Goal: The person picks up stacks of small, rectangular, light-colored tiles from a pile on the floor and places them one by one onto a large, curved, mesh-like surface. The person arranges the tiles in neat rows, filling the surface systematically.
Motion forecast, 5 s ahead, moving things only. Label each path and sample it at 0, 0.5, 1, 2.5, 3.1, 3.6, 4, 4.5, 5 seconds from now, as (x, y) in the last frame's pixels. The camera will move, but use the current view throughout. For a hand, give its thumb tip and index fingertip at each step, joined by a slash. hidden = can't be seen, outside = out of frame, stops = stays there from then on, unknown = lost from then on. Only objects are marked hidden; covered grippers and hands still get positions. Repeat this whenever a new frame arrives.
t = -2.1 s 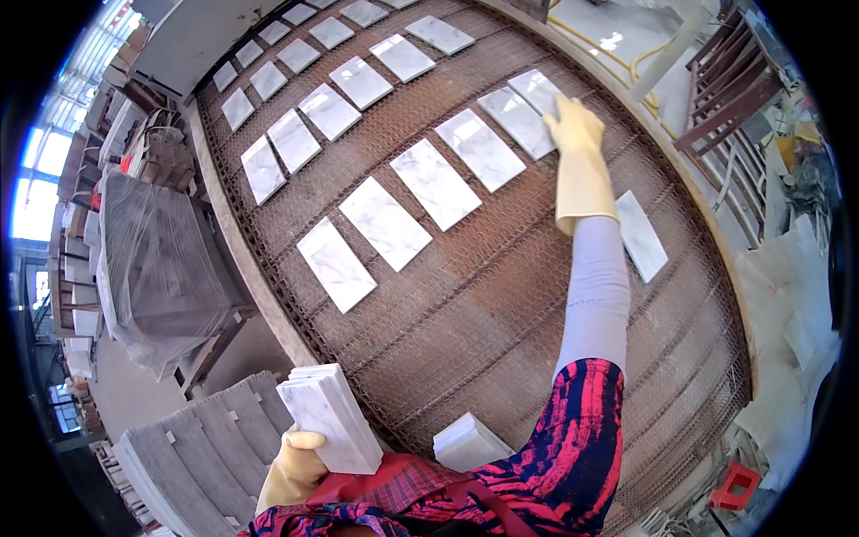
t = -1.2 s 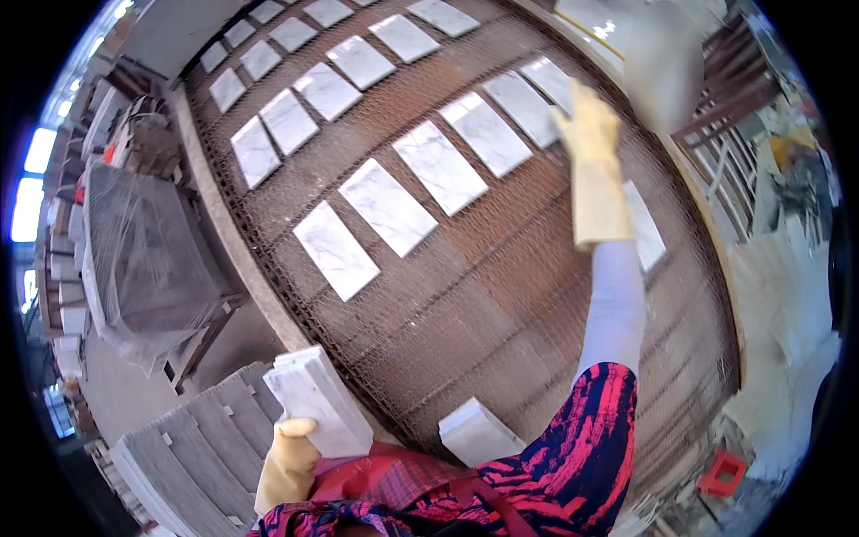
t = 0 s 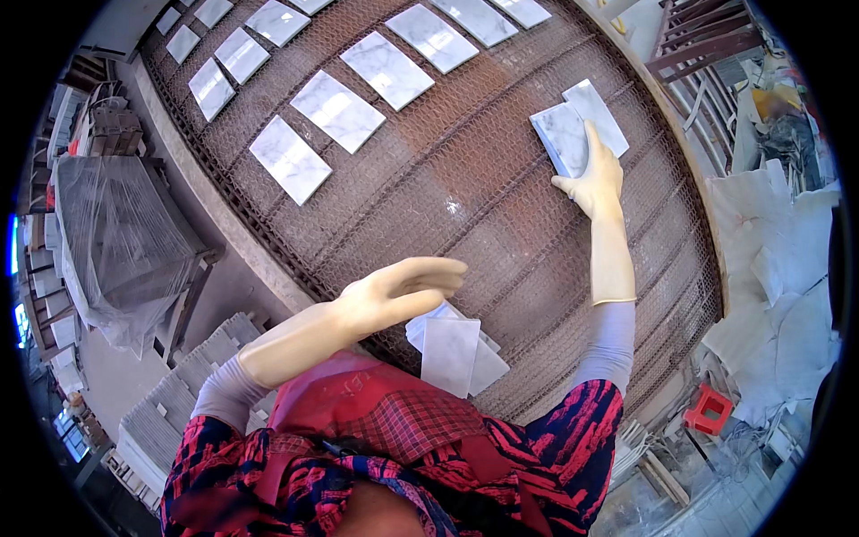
white marble tile: (599, 115) (599, 115) (599, 115) (599, 115) (599, 115) (599, 115) (599, 115) (595, 99) (604, 105)
stack of white marble tiles: (564, 140) (559, 138) (533, 174) (611, 117) (405, 245) (415, 239) (426, 245) stops
left hand: (439, 299)/(458, 268) (399, 335)/(421, 296) (342, 334)/(365, 294) (329, 313)/(348, 276) (340, 308)/(357, 279) (319, 321)/(336, 289) (333, 318)/(347, 289) (352, 314)/(362, 288) unknown
right hand: (557, 184)/(589, 124) (562, 176)/(582, 113) (534, 215)/(565, 146) (593, 148)/(636, 110) (426, 283)/(428, 207) (428, 268)/(448, 218) (576, 145)/(602, 119) (594, 118)/(612, 94) (556, 151)/(563, 118)

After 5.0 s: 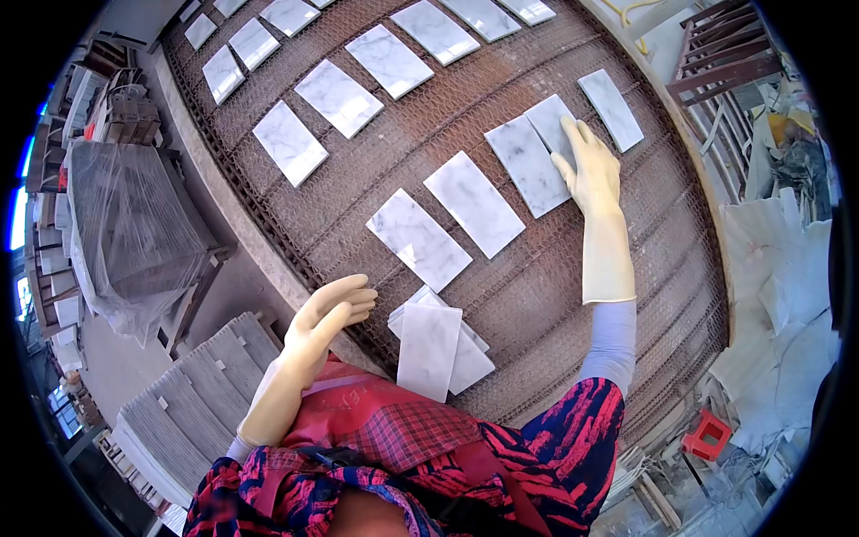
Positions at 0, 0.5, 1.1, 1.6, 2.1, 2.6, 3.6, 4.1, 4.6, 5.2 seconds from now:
stack of white marble tiles: (419, 240) (419, 240) (419, 240) (419, 240) (420, 236) (436, 230) (422, 218) stops
white marble tile: (474, 204) (474, 204) (474, 204) (474, 204) (468, 189) stops
white marble tile: (428, 350) (428, 350) (428, 350) (428, 350) (428, 350) (419, 349) (418, 337) (482, 307) (569, 307) (569, 307)
small stack of white marble tiles: hidden hidden hidden hidden hidden hidden hidden (430, 329) (430, 329) (513, 322)
right hand: (559, 155)/(566, 120) (557, 137)/(569, 102) (564, 145)/(578, 101) (524, 167)/(535, 129) (476, 217)/(482, 170) (395, 372)/(439, 313) (401, 359)/(428, 306) (464, 336)/(519, 276) (473, 338)/(513, 284) (487, 342)/(540, 280)

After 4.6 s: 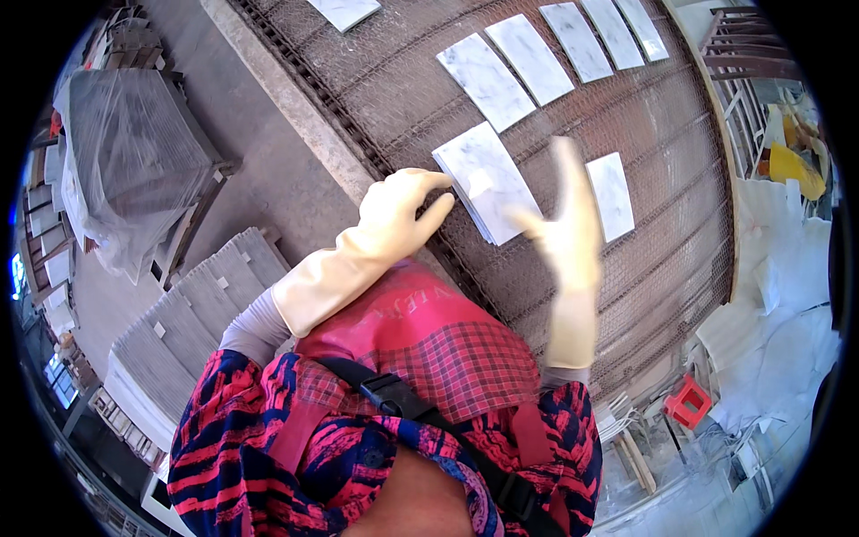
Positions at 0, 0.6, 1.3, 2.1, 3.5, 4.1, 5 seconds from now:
small stack of white marble tiles: (486, 181) (570, 178) (656, 144) (694, 121) stops
pair of white marble tiles: hidden hidden (479, 172) (479, 172) (558, 174) (517, 249) (517, 260)
white marble tile: hidden hidden hidden hidden (464, 161) (464, 161) (463, 136)
left hand: (447, 203)/(447, 181) (449, 209)/(450, 191) (439, 215)/(444, 192) (441, 211)/(442, 183) (388, 229)/(395, 195) (416, 224)/(422, 192) (389, 222)/(392, 188)
right hand: (522, 200)/(568, 144) (544, 195)/(588, 152) (645, 172)/(676, 127) (690, 136)/(711, 112) (542, 212)/(583, 152) (512, 280)/(532, 232) (450, 174)/(482, 105)

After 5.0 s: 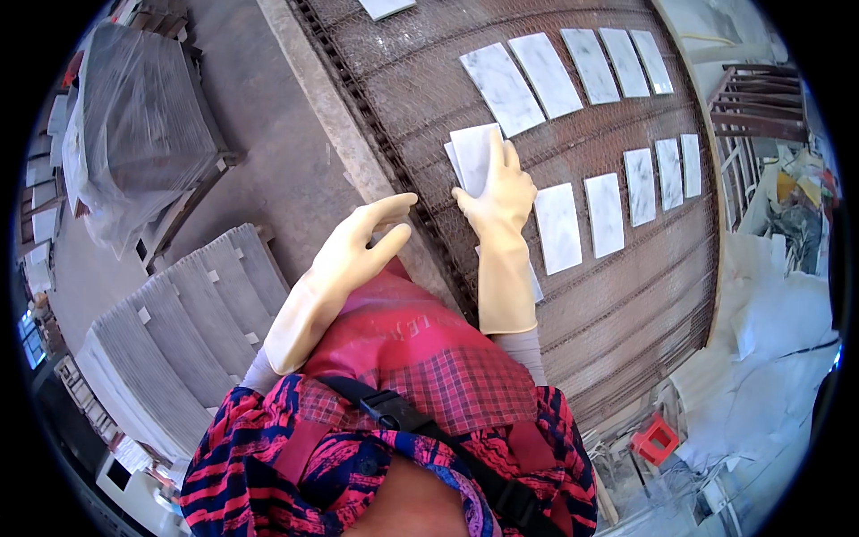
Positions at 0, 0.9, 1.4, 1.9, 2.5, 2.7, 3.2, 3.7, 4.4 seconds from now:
white marble tile: (478, 160) (573, 274) (548, 350) (552, 366) (552, 366) (552, 366) (552, 366) (552, 366) hidden
left hand: (401, 231)/(406, 200) (393, 243)/(400, 210) (399, 300)/(420, 271) (393, 372)/(410, 354) (462, 488)/(472, 480) (473, 493)/(481, 484) (523, 487)/(526, 480) (564, 481)/(566, 474) (645, 439)/(643, 433)
right hand: (459, 194)/(498, 133) (551, 295)/(592, 254) (536, 366)/(559, 342) (431, 427)/(449, 418) (442, 470)/(459, 471) (455, 471)/(471, 474) (438, 473)/(443, 474) (477, 468)/(477, 467) (576, 446)/(571, 447)

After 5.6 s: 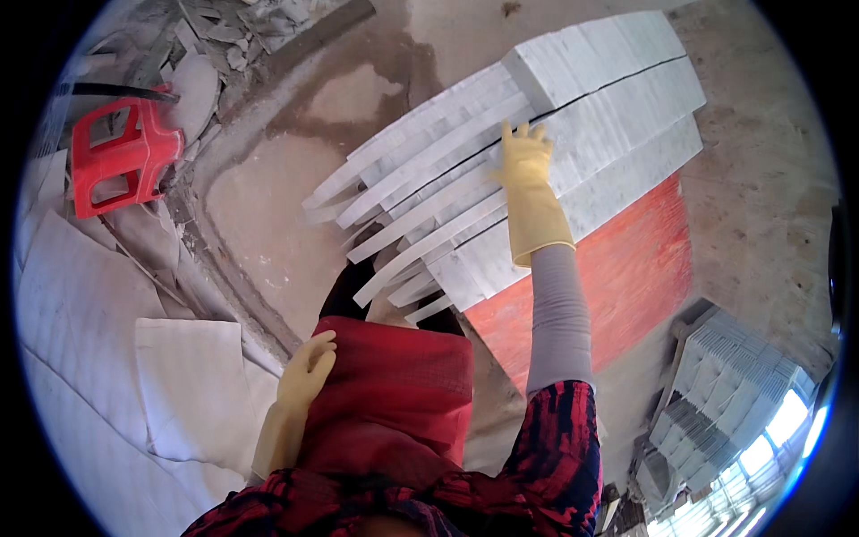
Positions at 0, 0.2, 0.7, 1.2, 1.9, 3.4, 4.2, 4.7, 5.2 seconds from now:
thick stack of white marble tiles: (540, 144) (522, 164) (514, 169) (505, 168) (397, 421) outside outside outside outside
left hand: (330, 358)/(331, 338) (313, 350)/(315, 331) (312, 352)/(315, 332) (323, 366)/(325, 347) (371, 394)/(386, 369) outside stops
right hand: (504, 171)/(508, 127) (502, 170)/(502, 150) (506, 199)/(533, 149) (494, 199)/(532, 150) (391, 445)/(418, 374) outside outside outside outside

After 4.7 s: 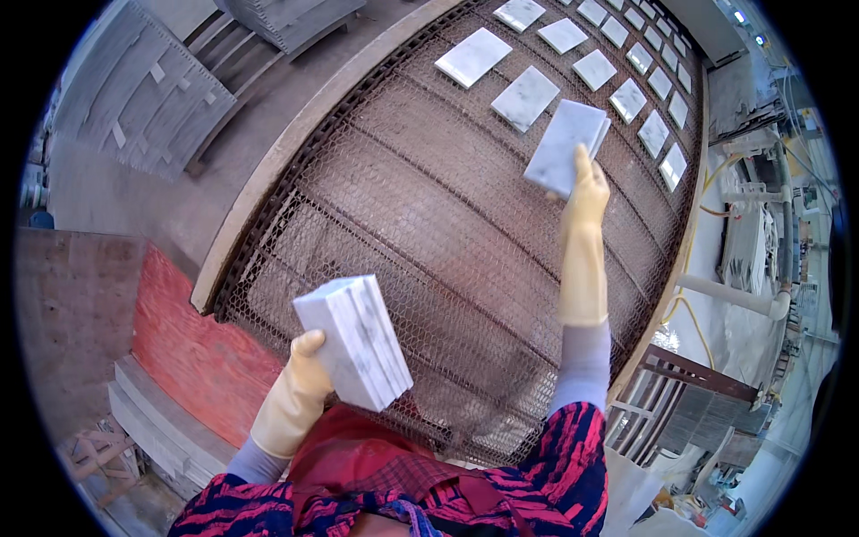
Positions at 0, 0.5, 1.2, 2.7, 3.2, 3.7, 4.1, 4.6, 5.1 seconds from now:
thick stack of white marble tiles: (354, 342) (356, 352) (432, 301) (410, 346) (383, 363) (396, 332) (285, 322) (281, 392) (293, 390)
white marble tile: hidden (594, 147) (601, 167) stops
white marble tile: hidden hidden hidden (622, 240) (652, 231) stops
small stack of white marble tiles: hidden hidden hidden hidden hidden (433, 314) (399, 186) (453, 171) (496, 209)
left hand: (307, 332)/(358, 309) (302, 341)/(356, 300) (410, 283)/(449, 262) (403, 331)/(430, 320) (356, 361)/(398, 333) (378, 310)/(402, 295) (266, 312)/(299, 301) (260, 385)/(287, 373) (276, 384)/(306, 363)
right hand: (580, 148)/(567, 157) (606, 139)/(593, 148) (461, 318)/(452, 312) (631, 258)/(621, 264) (648, 250)/(649, 247) (411, 340)/(405, 315) (405, 180)/(414, 178) (458, 152)/(452, 158) (501, 196)/(499, 196)

